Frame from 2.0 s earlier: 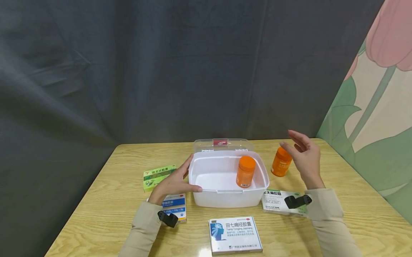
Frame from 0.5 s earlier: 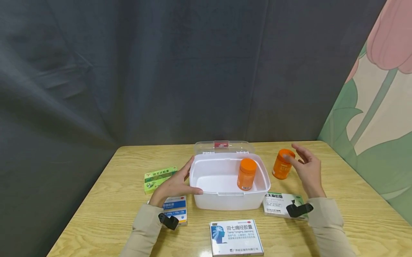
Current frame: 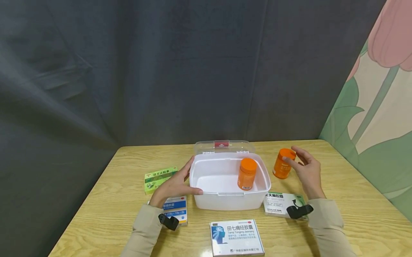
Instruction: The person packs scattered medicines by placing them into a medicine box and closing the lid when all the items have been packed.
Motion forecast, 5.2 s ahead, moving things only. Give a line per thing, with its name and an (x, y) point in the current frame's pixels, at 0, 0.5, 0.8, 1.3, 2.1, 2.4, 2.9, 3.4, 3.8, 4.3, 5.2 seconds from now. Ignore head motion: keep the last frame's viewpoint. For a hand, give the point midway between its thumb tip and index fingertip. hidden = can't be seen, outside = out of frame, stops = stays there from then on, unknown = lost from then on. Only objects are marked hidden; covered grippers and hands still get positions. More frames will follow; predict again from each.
orange medicine bottle: (284, 163) (283, 163) (284, 163) (283, 163) (283, 164) (283, 163) (283, 161) (284, 160) (284, 159) (285, 157) (285, 155)

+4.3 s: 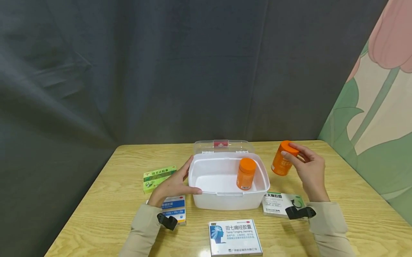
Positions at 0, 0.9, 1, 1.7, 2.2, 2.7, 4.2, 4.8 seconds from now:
orange medicine bottle: (284, 158) (285, 156) (285, 155) (283, 155) (281, 156) (279, 157) (266, 164) (263, 167)
right hand: (291, 148) (293, 145) (293, 145) (293, 145) (291, 146) (289, 148) (275, 154) (271, 156)

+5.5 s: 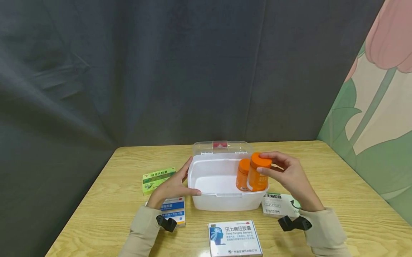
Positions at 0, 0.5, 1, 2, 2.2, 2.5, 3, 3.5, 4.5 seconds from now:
orange medicine bottle: (259, 172) (257, 174) (258, 177) (255, 180) (253, 181) stops
right hand: (265, 162) (264, 167) (263, 170) (260, 176) (257, 179) stops

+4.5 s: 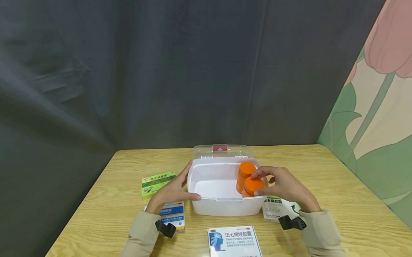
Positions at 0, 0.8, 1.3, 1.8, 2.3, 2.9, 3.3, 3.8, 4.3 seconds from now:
right hand: (258, 186) (260, 180) (264, 169) (271, 163) (281, 159) (291, 165) (295, 172) (296, 178) (295, 182)

